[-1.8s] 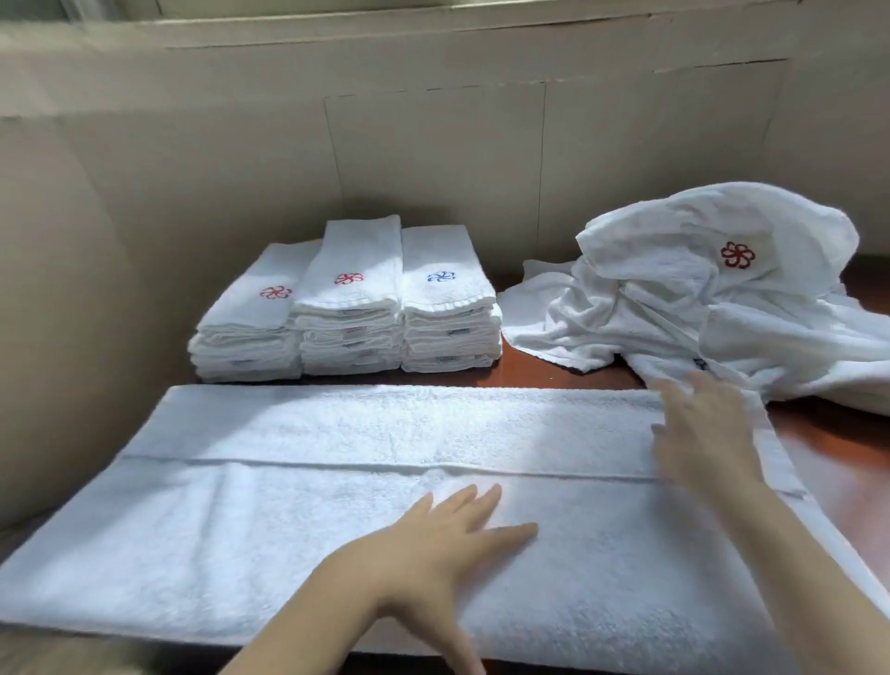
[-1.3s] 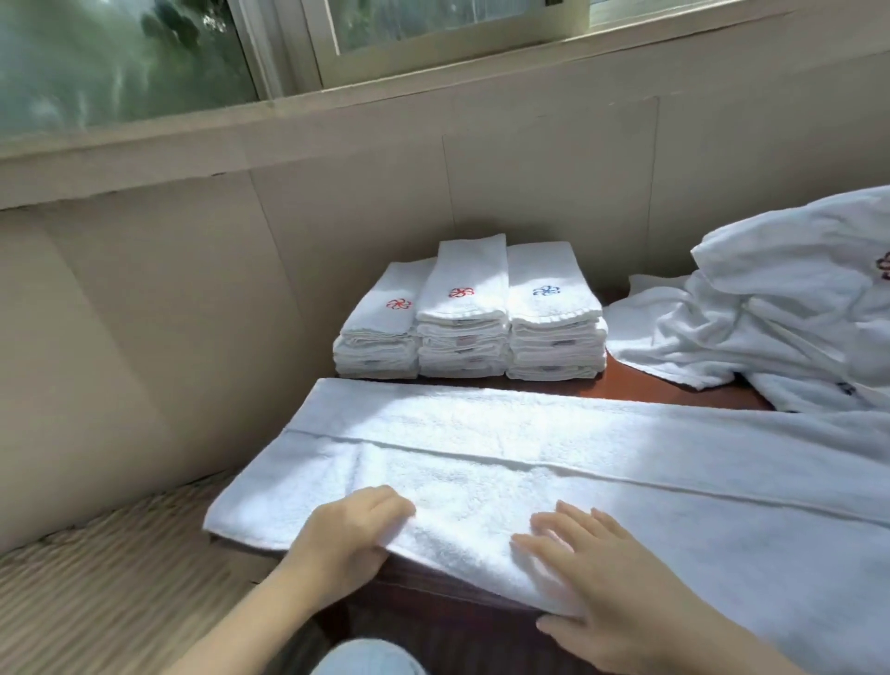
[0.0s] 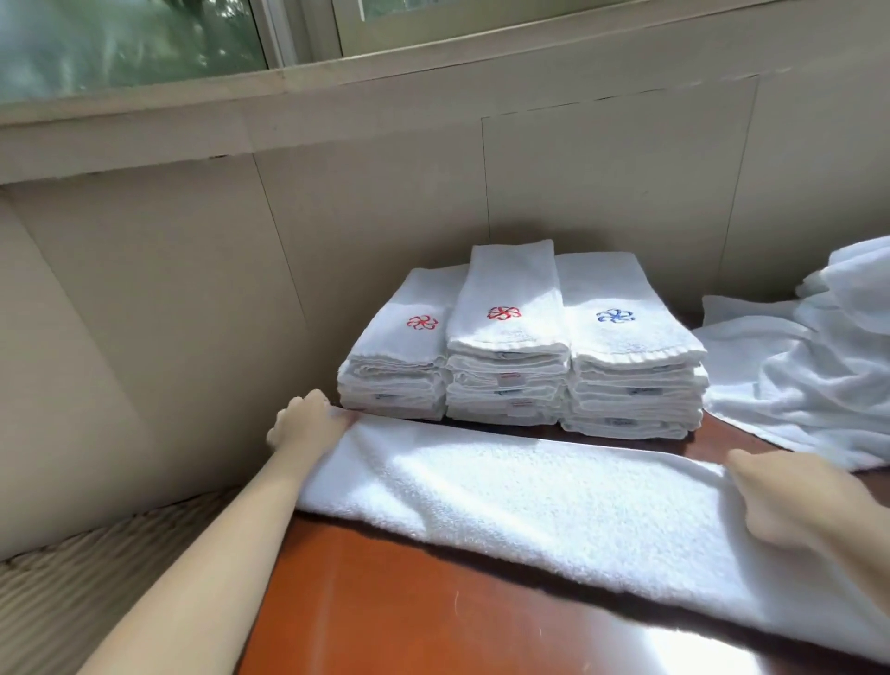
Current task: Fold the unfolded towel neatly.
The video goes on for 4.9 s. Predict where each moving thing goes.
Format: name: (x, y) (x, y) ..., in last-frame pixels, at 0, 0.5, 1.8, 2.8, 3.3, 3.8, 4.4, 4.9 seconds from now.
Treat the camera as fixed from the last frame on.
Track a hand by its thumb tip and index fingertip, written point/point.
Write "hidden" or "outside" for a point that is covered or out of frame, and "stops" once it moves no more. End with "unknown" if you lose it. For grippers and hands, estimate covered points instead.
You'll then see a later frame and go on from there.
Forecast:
white towel with red flower: (598, 522) (577, 519) (585, 546) (655, 566) (669, 577) (646, 575) (732, 606) (687, 583)
left hand: (352, 407)/(326, 418) (309, 417)/(298, 443) (758, 553)/(761, 505) outside outside outside (562, 510)/(537, 463) (322, 467)/(273, 455)
right hand: (740, 480)/(741, 482) (717, 464)/(719, 462) outside outside outside outside (832, 553)/(814, 480) (656, 559)/(647, 498)

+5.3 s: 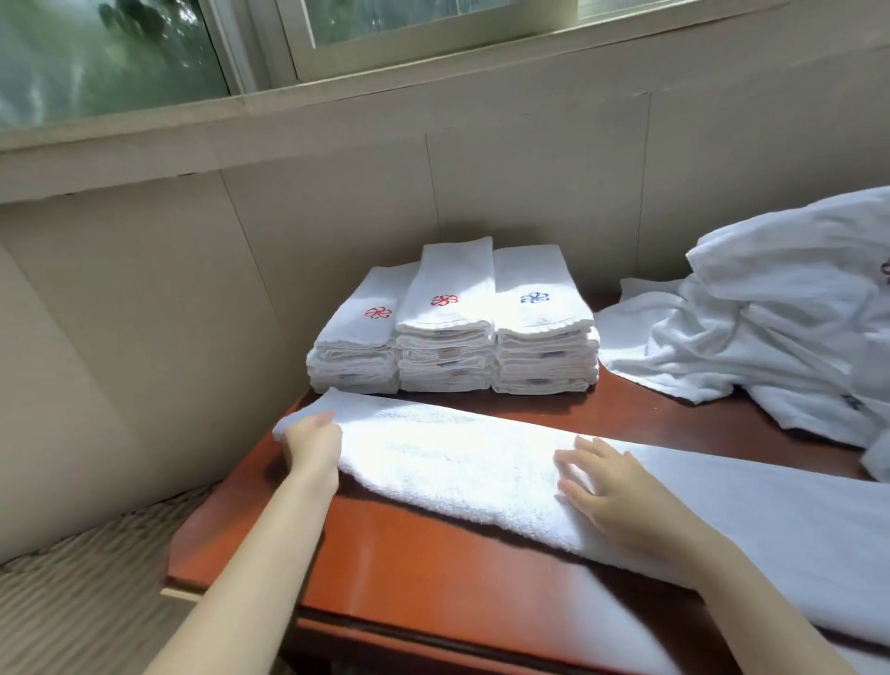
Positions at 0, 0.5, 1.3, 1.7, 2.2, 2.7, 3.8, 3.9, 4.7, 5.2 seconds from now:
white towel with red flower: (584, 494) (707, 520) (816, 536) (813, 536) (807, 538) (864, 536) (778, 538) (783, 541) (788, 529) (808, 561)
left hand: (332, 437)/(330, 410) (666, 521)/(698, 528) (632, 472)/(608, 428) (638, 483)/(573, 432) (647, 492)/(574, 422) (644, 407)/(628, 396) (670, 547)/(666, 506) (674, 558)/(685, 508) (644, 532)/(633, 491) (669, 612)/(714, 531)
right hand: (557, 470)/(549, 460) (680, 459)/(696, 443) outside outside (888, 462)/outside (728, 502)/(709, 429) outside outside outside outside

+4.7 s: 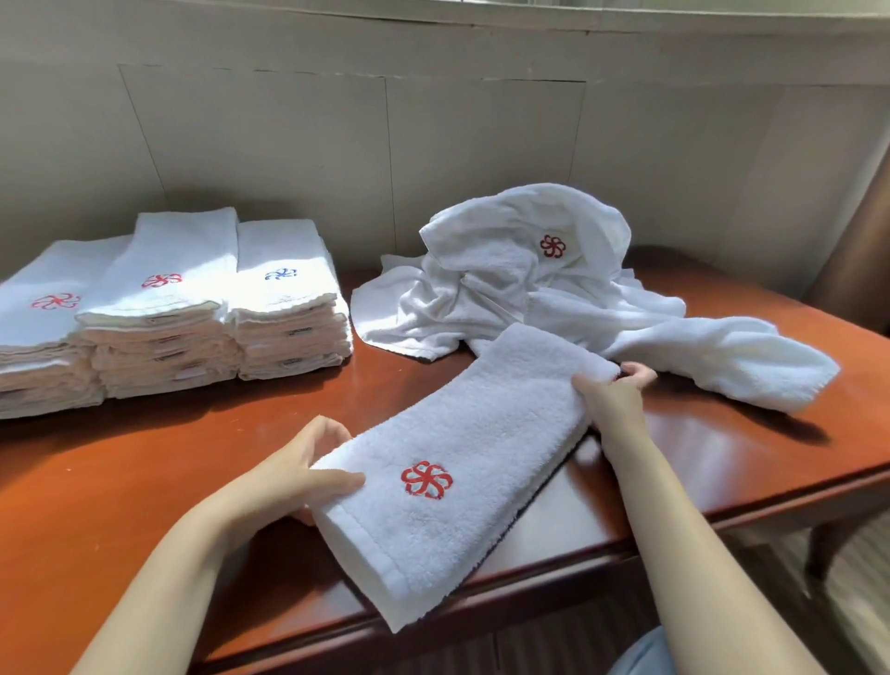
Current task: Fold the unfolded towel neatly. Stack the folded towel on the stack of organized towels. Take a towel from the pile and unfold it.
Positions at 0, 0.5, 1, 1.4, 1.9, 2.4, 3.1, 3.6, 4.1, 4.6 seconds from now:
white towel with red flower: (473, 445) (484, 464) (478, 458) (446, 422) (297, 224) (306, 274) (293, 273) (273, 252) (282, 251) (282, 251)
white towel with blue flower: (681, 348) (681, 348) (681, 348) (681, 348) (681, 348) (681, 348) (681, 348) (681, 348) (681, 348) (653, 348)
left hand: (364, 482)/(362, 448) (378, 546)/(417, 464) (442, 394)/(448, 372) (395, 377)/(412, 334) (204, 135)/(181, 107) (249, 253)/(223, 226) (278, 279)/(246, 255) (261, 305)/(249, 272) (446, 338)/(444, 311) (565, 374)/(555, 369)
right hand: (576, 375)/(614, 362) (563, 386)/(556, 364) (536, 421)/(546, 358) (479, 372)/(475, 295) (306, 136)/(297, 85) (310, 242)/(312, 221) (231, 246)/(226, 237) (293, 284)/(274, 272) (567, 315)/(553, 294) (648, 379)/(643, 382)

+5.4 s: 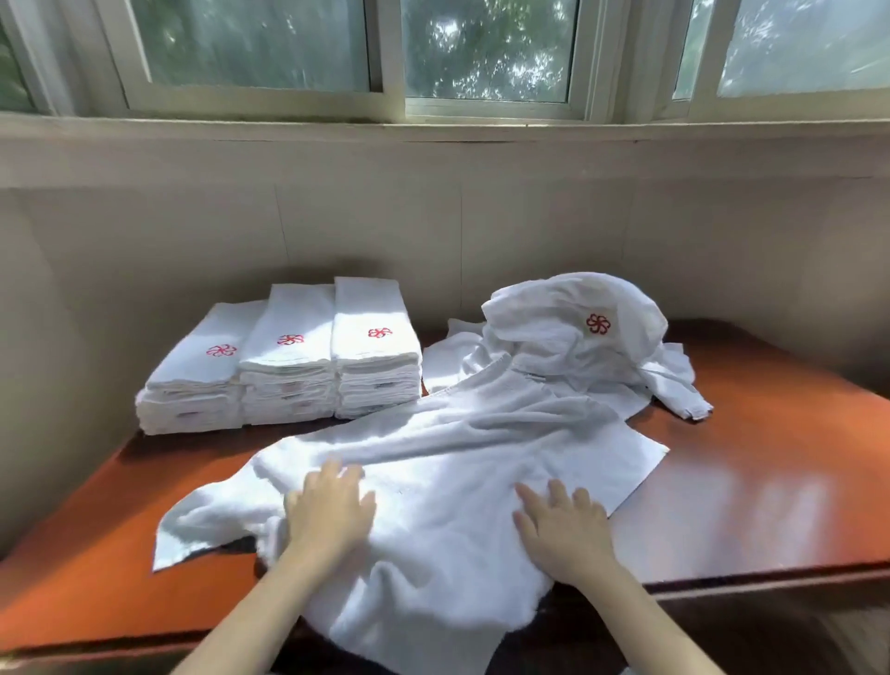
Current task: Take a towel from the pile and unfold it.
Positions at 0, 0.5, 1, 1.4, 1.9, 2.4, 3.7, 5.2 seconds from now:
white towel with blue flower: (445, 494) (442, 512) (452, 503) (452, 495) (401, 479) (415, 488) (374, 503) (346, 523)
left hand: (367, 487)/(357, 471) (242, 503)/(225, 474) (287, 473)/(267, 470) (290, 450)/(296, 453) (60, 409)/(68, 404) (149, 519)/(106, 531) (177, 479)/(194, 457) outside/(28, 541)
right hand: (517, 516)/(518, 487) (404, 514)/(411, 486) (383, 501)/(389, 485) (394, 488)/(398, 470) (400, 474)/(408, 451) (402, 469)/(412, 449) (435, 425)/(426, 416) (491, 477)/(482, 466)

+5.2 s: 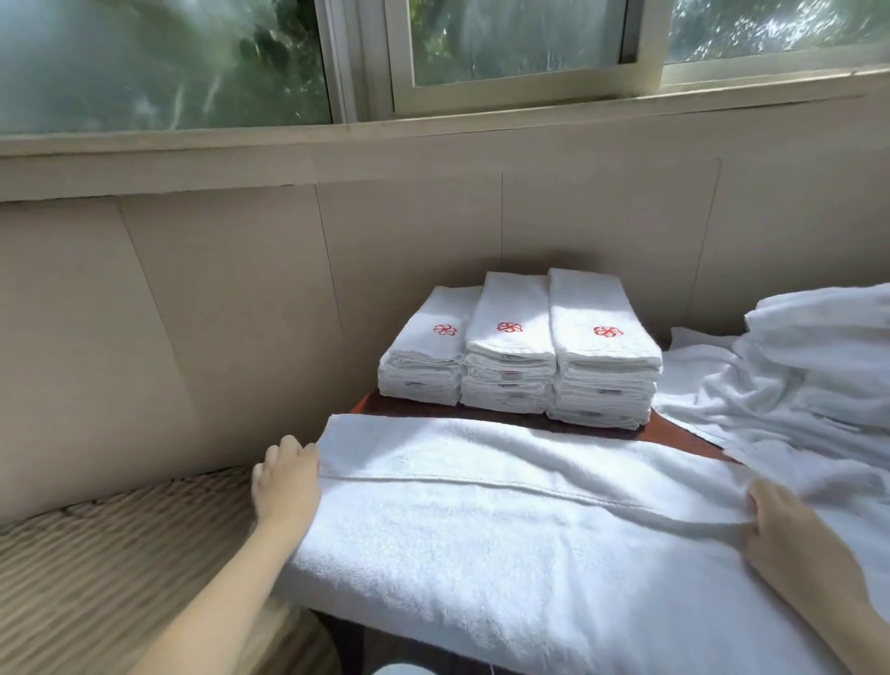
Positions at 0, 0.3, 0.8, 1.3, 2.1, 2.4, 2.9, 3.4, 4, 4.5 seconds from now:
white towel with blue flower: (584, 543) (585, 548) (579, 555) (593, 525) (596, 532) (591, 528) (584, 523) (573, 540) stops
left hand: (294, 473)/(311, 462) (313, 470)/(330, 467) (474, 456)/(484, 451) (684, 499)/(684, 497) (675, 487)/(683, 491) (674, 491)/(685, 493) (691, 502)/(652, 457) (510, 444)/(482, 423) (327, 454)/(304, 436) (356, 448)/(346, 434)
right hand: (766, 543)/(756, 525) (771, 523)/(762, 517) (811, 552)/(785, 542) outside outside (870, 518)/(877, 493) outside/(885, 470) (584, 471)/(591, 454) (557, 494)/(560, 486) (605, 468)/(603, 445)

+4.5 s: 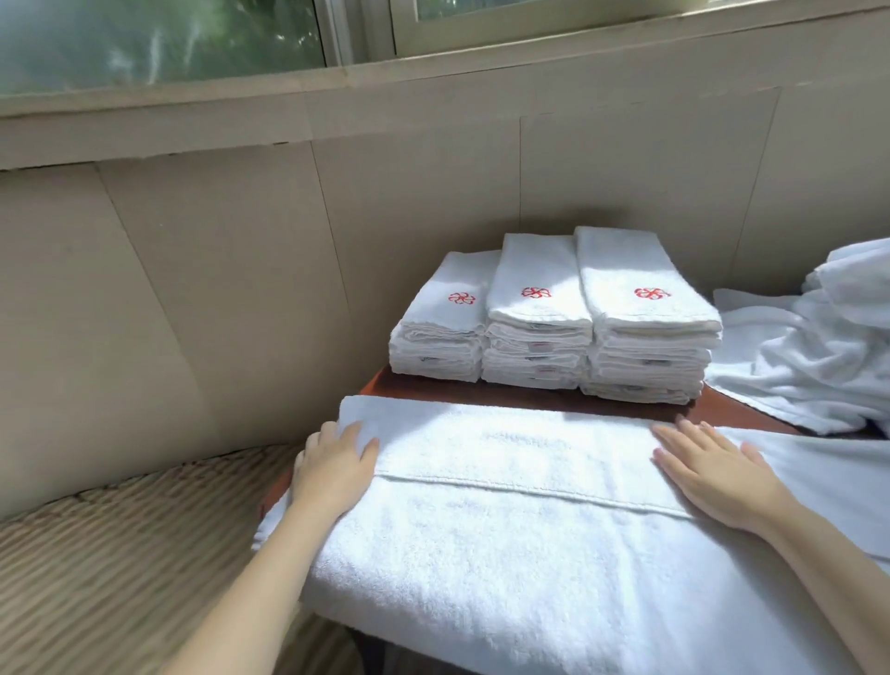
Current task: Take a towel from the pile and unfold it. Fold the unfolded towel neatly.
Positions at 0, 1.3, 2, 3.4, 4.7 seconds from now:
white towel with blue flower: (619, 536) (635, 509) (602, 446) (633, 493) (636, 525)
left hand: (368, 433)/(357, 417) (325, 516)/(349, 511) (369, 382)/(367, 392) (508, 430)/(519, 410) (710, 461)/(696, 457)
right hand: (655, 451)/(648, 423) (627, 597)/(574, 556) (621, 408)/(621, 413) (696, 439)/(721, 446) outside

